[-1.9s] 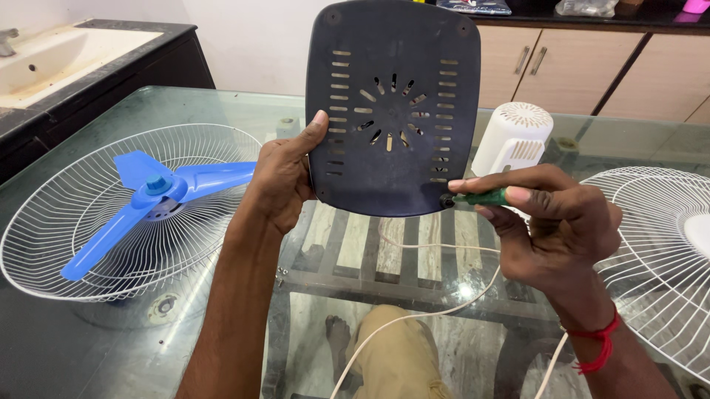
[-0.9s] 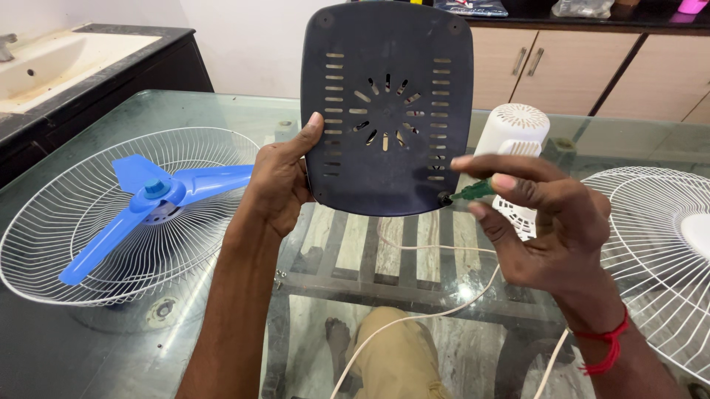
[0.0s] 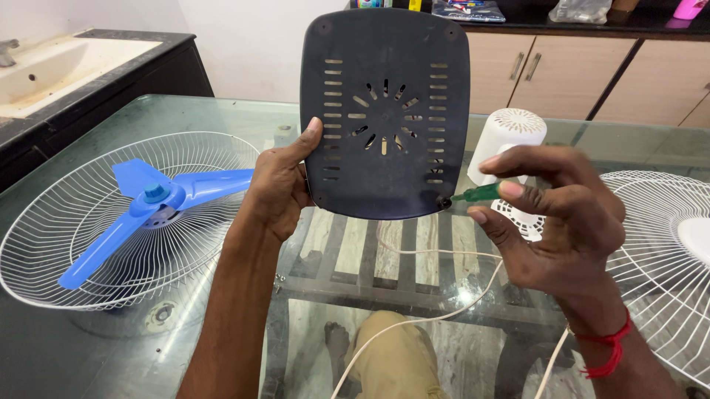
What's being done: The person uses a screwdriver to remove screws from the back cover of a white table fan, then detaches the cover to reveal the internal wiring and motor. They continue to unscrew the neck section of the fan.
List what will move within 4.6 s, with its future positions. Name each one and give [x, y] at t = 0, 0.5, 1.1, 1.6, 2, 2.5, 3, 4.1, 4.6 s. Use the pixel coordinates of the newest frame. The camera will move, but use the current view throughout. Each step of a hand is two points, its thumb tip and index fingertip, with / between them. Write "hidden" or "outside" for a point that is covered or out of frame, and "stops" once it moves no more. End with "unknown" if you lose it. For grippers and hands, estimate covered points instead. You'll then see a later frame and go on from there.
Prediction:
right hand: [469, 216]/[504, 192] [480, 203]/[501, 191] [485, 207]/[514, 204] [474, 216]/[507, 197] [487, 204]/[506, 197] [484, 207]/[513, 196] [482, 208]/[506, 179] [472, 201]/[499, 160] [465, 212]/[492, 180]

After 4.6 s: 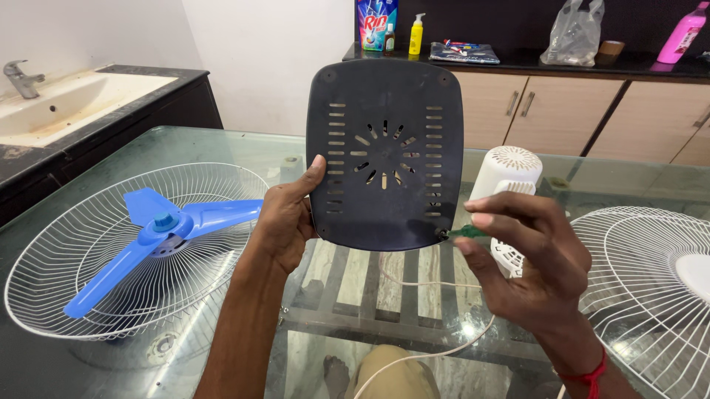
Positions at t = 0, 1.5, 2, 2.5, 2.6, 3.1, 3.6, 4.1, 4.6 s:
green screwdriver: [472, 232] [479, 226] [477, 225] [486, 225] [490, 225] [480, 230] [467, 239] [498, 224] [516, 217]
black rubber foot with screw: [440, 234] [441, 232] [441, 232] [442, 230] [441, 230] [440, 231] [441, 232] [461, 221] [473, 210]
right hand: [459, 249]/[482, 221] [470, 234]/[485, 201] [464, 233]/[484, 200] [477, 231]/[494, 196] [477, 234]/[498, 195] [452, 247]/[451, 218] [447, 246]/[441, 224] [461, 234]/[459, 216] [478, 220]/[471, 210]

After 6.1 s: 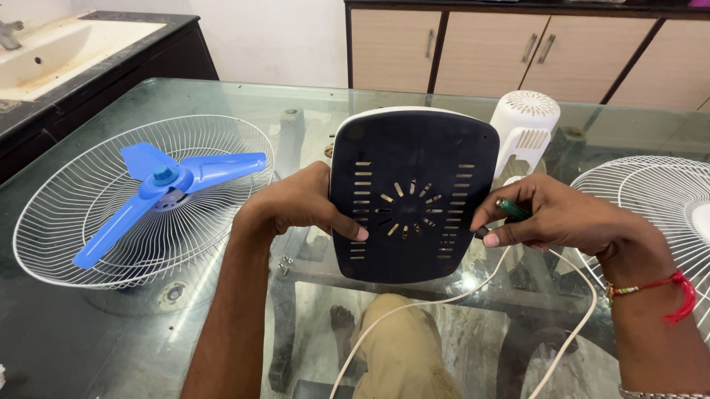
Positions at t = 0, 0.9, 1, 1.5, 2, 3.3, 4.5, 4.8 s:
black vented base cover: [410, 199] [399, 227] stops
white fan base with motor: [413, 110] [408, 145] stops
green screwdriver: [513, 209] [531, 197] [525, 196] [501, 216] [508, 219] [505, 233] [506, 224] [545, 176]
black rubber foot with screw: [480, 233] [488, 203] [480, 200] [445, 222] [444, 217] [246, 256] [247, 262] [247, 262]
left hand: [357, 239]/[363, 209] [365, 163]/[339, 128] [358, 136]/[333, 110] [419, 193]/[424, 183] [431, 216]/[436, 204] [238, 245]/[238, 251] [277, 216]/[270, 223] [303, 163]/[301, 161]
right hand: [478, 240]/[474, 234] [489, 215]/[483, 198] [480, 213]/[476, 196] [452, 228]/[445, 211] [458, 222]/[452, 211] [452, 246]/[454, 220] [458, 234]/[464, 208] [500, 196]/[512, 177]

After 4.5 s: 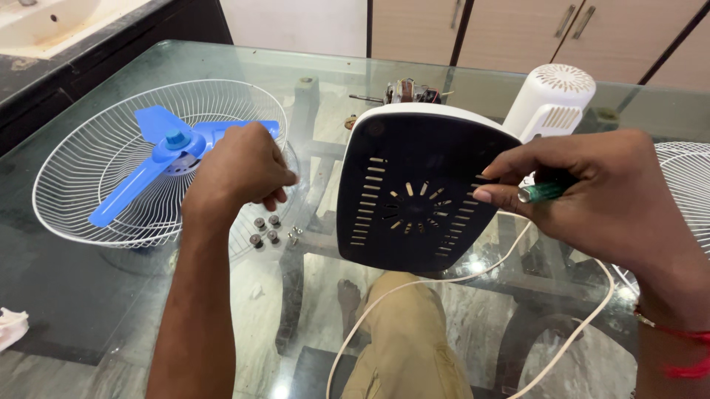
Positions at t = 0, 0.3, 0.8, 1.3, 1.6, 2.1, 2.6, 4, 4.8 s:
black vented base cover: [419, 194] [419, 194] [427, 191] [433, 192] [436, 192] [434, 193] [432, 194] [426, 200] [413, 203]
white fan base with motor: [433, 109] [433, 109] [438, 107] [447, 107] [456, 107] [457, 111] [455, 111] [454, 115] [432, 113]
green screwdriver: [540, 193] [586, 144] [580, 137] [636, 76] [629, 85] [594, 90] [596, 79] [573, 137] [534, 168]
left hand: [290, 179]/[283, 185] [321, 118]/[318, 117] [375, 129]/[366, 106] [397, 152]/[389, 106] [424, 170]/[422, 101] [423, 178]/[414, 112] [415, 172]/[408, 112] [409, 175]/[407, 112] [362, 184]/[336, 171]
right hand: [485, 202]/[494, 174] [532, 165]/[547, 145] [533, 150]/[540, 128] [615, 67]/[605, 54] [628, 70]/[626, 65] [567, 91]/[606, 55] [566, 84]/[650, 21] [539, 151]/[555, 142] [501, 190]/[521, 191]

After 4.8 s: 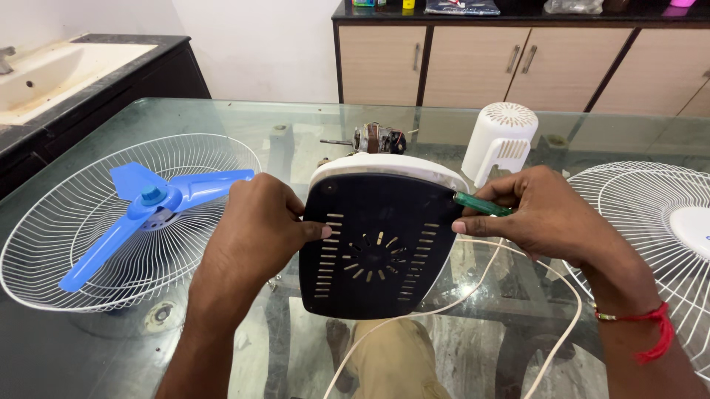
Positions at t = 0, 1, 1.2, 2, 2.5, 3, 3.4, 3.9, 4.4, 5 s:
black vented base cover: [377, 246] [416, 253] [422, 196] [544, 156] [656, 191] [688, 241] [680, 251] stops
white fan base with motor: [386, 164] [386, 164] [386, 164] [386, 164] [387, 228] [385, 230] [385, 230] [384, 231] [385, 232] [376, 233]
green screwdriver: [483, 205] [537, 173] [560, 163] [653, 130] outside outside outside [684, 165] [547, 162] [484, 176]
left hand: [327, 232]/[304, 221] [345, 219]/[338, 211] [331, 183]/[332, 179] [336, 159]/[321, 144] [334, 157]/[333, 147] [333, 160]/[332, 159] [332, 159]/[333, 157] [334, 161]/[335, 159] [332, 161]/[332, 158] [322, 154]/[321, 191]
right hand: [456, 228]/[475, 227] [496, 205]/[506, 198] [519, 189]/[516, 191] [621, 146]/[610, 146] outside outside outside [649, 179]/[661, 183] [514, 179]/[517, 182] [456, 175]/[451, 197]

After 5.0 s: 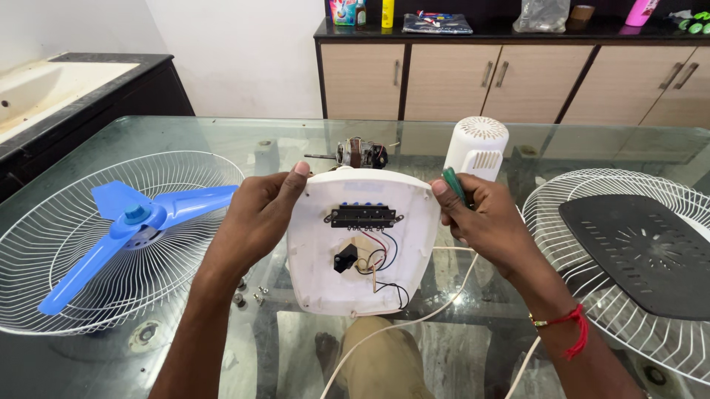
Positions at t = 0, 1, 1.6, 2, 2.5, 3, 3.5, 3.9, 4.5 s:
white fan base with motor: [361, 243] [351, 266] [338, 282] [336, 282] [341, 284] [342, 283] [340, 287] [349, 293] [347, 315]
green screwdriver: [455, 186] [440, 219] [455, 242] [491, 269] [485, 269] stops
left hand: [304, 167]/[305, 203] [283, 198]/[302, 231] [287, 190]/[300, 227] [310, 194]/[330, 221] [320, 208]/[338, 224] [291, 212]/[325, 210] [276, 234]/[322, 210] [280, 235]/[333, 213] [275, 260]/[307, 233]
right hand: [435, 184]/[431, 205] [416, 242]/[424, 247] [459, 254]/[465, 245] [478, 268]/[491, 260] [423, 227]/[437, 192] [366, 244]/[348, 213] [362, 247]/[346, 221] [369, 256]/[354, 231] [379, 280]/[368, 249]

